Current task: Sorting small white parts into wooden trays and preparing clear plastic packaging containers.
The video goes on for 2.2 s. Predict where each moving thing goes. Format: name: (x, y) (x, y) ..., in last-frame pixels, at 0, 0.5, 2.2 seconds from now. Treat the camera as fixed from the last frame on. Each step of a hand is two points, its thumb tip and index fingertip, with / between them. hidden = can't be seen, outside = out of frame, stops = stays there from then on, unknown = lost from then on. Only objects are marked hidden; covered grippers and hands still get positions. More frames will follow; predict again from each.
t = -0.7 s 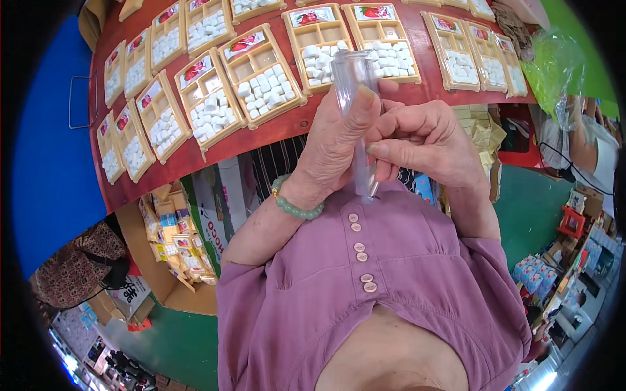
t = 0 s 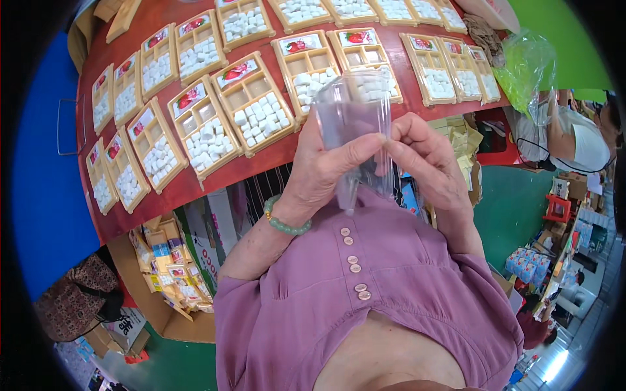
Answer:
stack of clear plastic lids: (342, 135) (337, 129) (319, 140)
single clear plastic lid: (368, 125) (382, 110) (374, 71)
left hand: (379, 136)/(360, 97) (378, 136)/(337, 81) (360, 165)/(335, 101)
right hand: (388, 146)/(384, 145) (403, 132)/(396, 126) (392, 63)/(392, 42)

